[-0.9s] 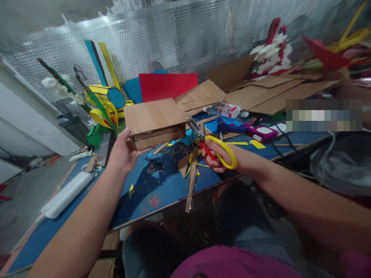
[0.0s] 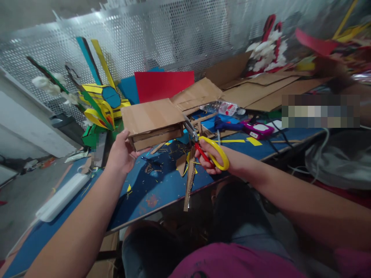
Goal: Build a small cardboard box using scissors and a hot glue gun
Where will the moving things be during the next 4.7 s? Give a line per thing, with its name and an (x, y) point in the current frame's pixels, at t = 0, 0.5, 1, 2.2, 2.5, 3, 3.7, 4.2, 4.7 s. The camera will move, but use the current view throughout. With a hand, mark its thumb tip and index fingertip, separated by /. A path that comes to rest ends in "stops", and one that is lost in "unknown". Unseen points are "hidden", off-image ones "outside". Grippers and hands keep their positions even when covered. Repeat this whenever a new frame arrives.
brown cardboard sheet with a narrow strip: (153, 116) (153, 116) (148, 112) (142, 103) (130, 95) (105, 102) (107, 101) (112, 103) (117, 106)
scissors with yellow and red handles: (202, 145) (202, 147) (202, 146) (197, 140) (187, 130) (172, 134) (177, 132) (178, 129) (178, 128)
left hand: (129, 129)/(136, 125) (127, 128)/(135, 124) (123, 126)/(132, 122) (122, 128)/(128, 119) (124, 128)/(135, 135) (111, 122)/(111, 125) (118, 124)/(119, 128) (122, 125)/(123, 130) (127, 126)/(127, 130)
right hand: (197, 140)/(196, 156) (197, 140)/(197, 157) (194, 140)/(197, 158) (183, 144)/(196, 155) (177, 136)/(187, 142) (162, 142)/(170, 144) (166, 136)/(180, 142) (166, 133)/(179, 140) (167, 132)/(180, 138)

